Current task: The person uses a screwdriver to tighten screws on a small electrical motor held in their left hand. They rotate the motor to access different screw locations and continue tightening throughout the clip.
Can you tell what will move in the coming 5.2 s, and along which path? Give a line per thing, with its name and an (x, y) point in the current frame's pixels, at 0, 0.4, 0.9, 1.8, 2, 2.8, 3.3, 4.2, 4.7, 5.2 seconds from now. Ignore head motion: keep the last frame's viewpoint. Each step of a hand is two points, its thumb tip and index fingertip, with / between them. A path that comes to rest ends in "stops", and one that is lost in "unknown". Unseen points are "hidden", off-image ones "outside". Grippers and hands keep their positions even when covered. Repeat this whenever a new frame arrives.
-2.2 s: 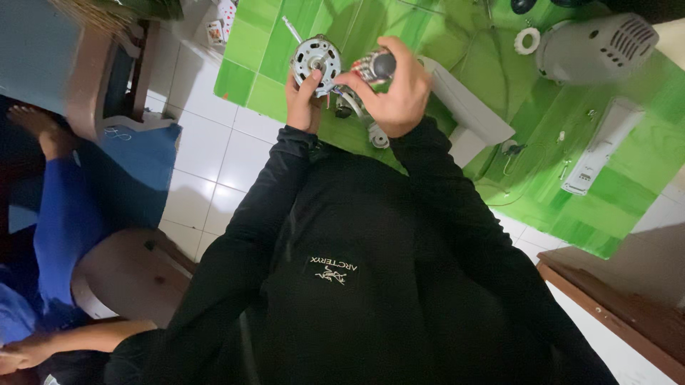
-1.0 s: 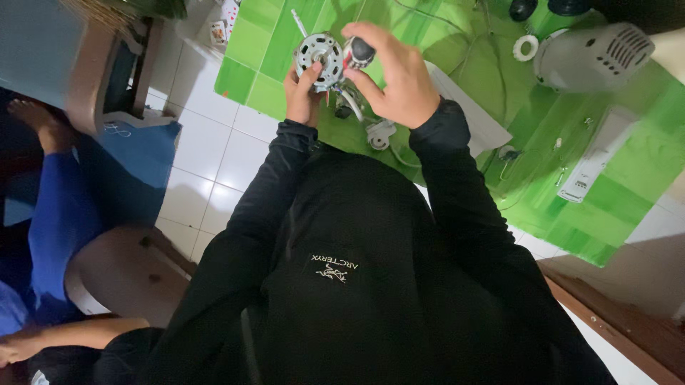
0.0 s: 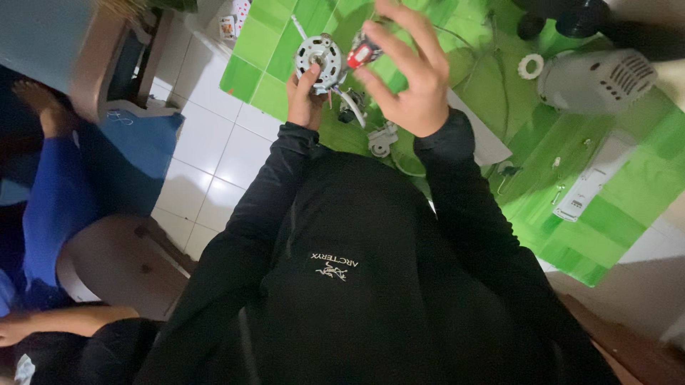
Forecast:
screwdriver with red, white and black handle: (362, 52) (359, 60) (360, 59) (359, 55) (359, 54) (360, 58) (361, 61) (364, 61) (367, 62) (368, 67)
right hand: (355, 74)/(367, 31) (348, 74)/(359, 36) (362, 78)/(366, 46) (350, 76)/(367, 45) (358, 66)/(370, 39) (349, 70)/(367, 42) (352, 73)/(371, 50) (367, 73)/(376, 42) (375, 75)/(383, 45) (369, 81)/(385, 52)

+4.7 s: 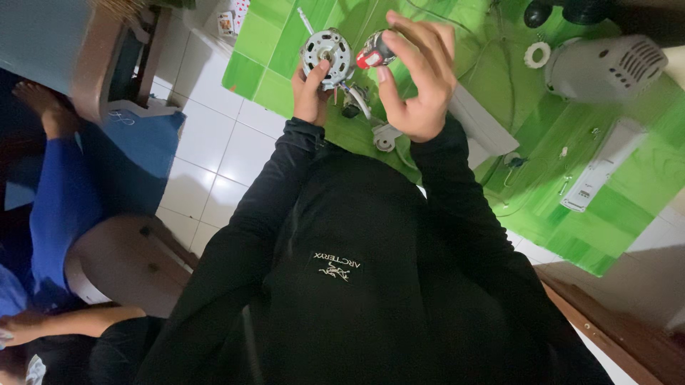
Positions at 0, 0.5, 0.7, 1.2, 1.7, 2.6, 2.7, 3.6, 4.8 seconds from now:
screwdriver with red, white and black handle: (371, 53) (372, 59) (372, 56) (374, 59) (372, 54) (369, 47) (370, 45) (408, 49) (381, 86)
right hand: (379, 67)/(388, 36) (373, 73)/(391, 43) (371, 70)/(389, 43) (375, 69)/(395, 38) (376, 63)/(392, 31) (370, 58)/(387, 23) (368, 59)/(392, 19) (399, 56)/(431, 3) (355, 62)/(364, 57)

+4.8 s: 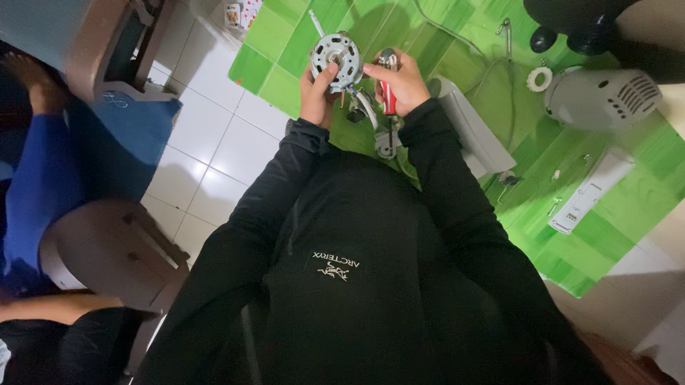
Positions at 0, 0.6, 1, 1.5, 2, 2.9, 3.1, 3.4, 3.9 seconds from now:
small silver electric motor: (335, 60) (332, 59) (329, 63) (325, 71) (330, 69) (333, 67) (336, 67) stops
screwdriver with red, white and black handle: (389, 94) (386, 90) (382, 86) (380, 94) (388, 98) (395, 93) (400, 89) (404, 87) (444, 98)
left hand: (331, 65)/(331, 53) (327, 65)/(330, 55) (320, 67)/(333, 60) (300, 77)/(336, 65) (303, 74)/(341, 57) (311, 72)/(346, 62) (317, 76)/(345, 61) (325, 81)/(347, 61) (333, 81)/(348, 60)
right hand: (366, 68)/(375, 64) (369, 75)/(374, 61) (361, 81)/(369, 65) (355, 94)/(365, 78) (363, 91)/(373, 80) (368, 90)/(382, 76) (372, 85)/(387, 75) (384, 93)/(395, 72) (448, 87)/(454, 65)

